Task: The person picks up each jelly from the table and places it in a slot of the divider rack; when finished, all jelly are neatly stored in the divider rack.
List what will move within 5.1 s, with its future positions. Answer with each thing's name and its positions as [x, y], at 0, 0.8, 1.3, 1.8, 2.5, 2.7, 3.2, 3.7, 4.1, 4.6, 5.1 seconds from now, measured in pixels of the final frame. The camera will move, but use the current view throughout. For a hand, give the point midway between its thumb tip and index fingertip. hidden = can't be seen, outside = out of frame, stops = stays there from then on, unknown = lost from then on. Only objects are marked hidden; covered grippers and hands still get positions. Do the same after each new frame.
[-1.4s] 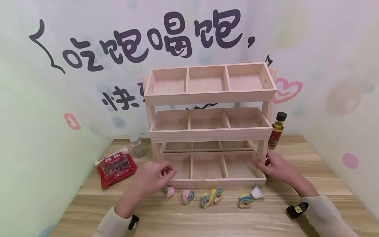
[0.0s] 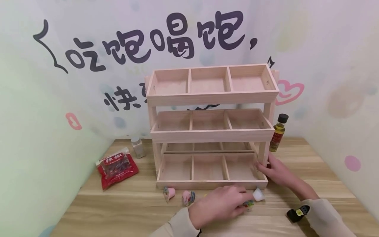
yellow jelly cup: [249, 203] [247, 201] [242, 203] [244, 203] [239, 171] [237, 167] [235, 169] stops
left hand: [248, 205] [244, 206] [245, 204] [246, 205] [244, 173] [241, 170] [236, 173] [236, 173] [236, 174] [253, 177] [263, 196]

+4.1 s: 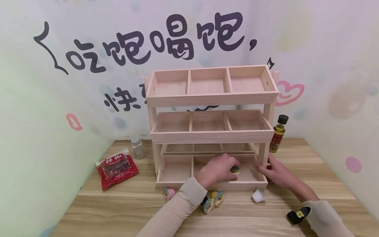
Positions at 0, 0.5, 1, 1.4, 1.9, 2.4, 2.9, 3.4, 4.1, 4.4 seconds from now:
white jelly cup: [258, 196] [258, 196] [259, 196] [260, 198] [257, 202] [257, 202] [258, 202] [258, 203] [247, 175] [245, 166]
left hand: [236, 175] [253, 178] [263, 197] [258, 200] [260, 201] [259, 204] [263, 203] [263, 206] [251, 177] [249, 168]

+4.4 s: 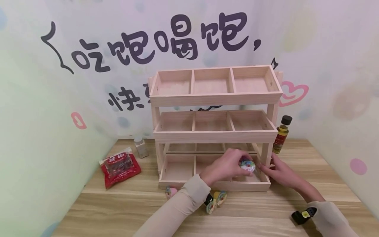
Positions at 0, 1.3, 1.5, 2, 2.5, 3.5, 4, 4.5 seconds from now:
left hand: [252, 168] [252, 173] [252, 173] [251, 174] [250, 173] [243, 182] [230, 191] [223, 199]

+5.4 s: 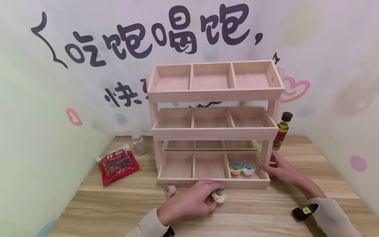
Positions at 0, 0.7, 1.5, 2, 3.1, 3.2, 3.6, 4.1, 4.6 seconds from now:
yellow jelly cup: [219, 196] [218, 197] [216, 179] [217, 167] [220, 170] stops
yellow jelly cup: [207, 208] [207, 208] [207, 208] [207, 208] [207, 208] [207, 208] [207, 208] [207, 208] [199, 202]
left hand: [220, 196] [223, 198] [221, 181] [221, 168] [224, 171] [224, 171] [224, 170] [217, 178] [206, 198]

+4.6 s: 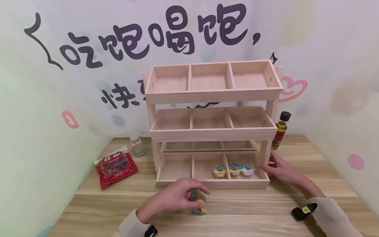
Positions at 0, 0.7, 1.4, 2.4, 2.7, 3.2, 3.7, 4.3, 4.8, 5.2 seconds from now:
yellow jelly cup: [200, 207] [199, 206] [203, 205] [204, 207] [203, 209] [202, 205] [202, 203] [203, 178] [204, 169] [205, 170]
left hand: [206, 199] [203, 209] [207, 196] [204, 207] [203, 210] [204, 206] [204, 205] [206, 180] [207, 169] [208, 171]

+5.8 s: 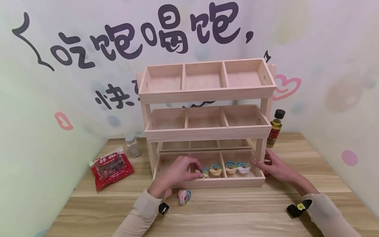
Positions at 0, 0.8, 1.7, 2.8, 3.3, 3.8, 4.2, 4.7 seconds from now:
pink jelly cup: [184, 196] [184, 196] [184, 196] [185, 198] [185, 200] [186, 203] [186, 197] [183, 177]
left hand: [202, 173] [202, 172] [199, 171] [185, 201] [186, 202] [185, 204] [189, 198] [186, 178]

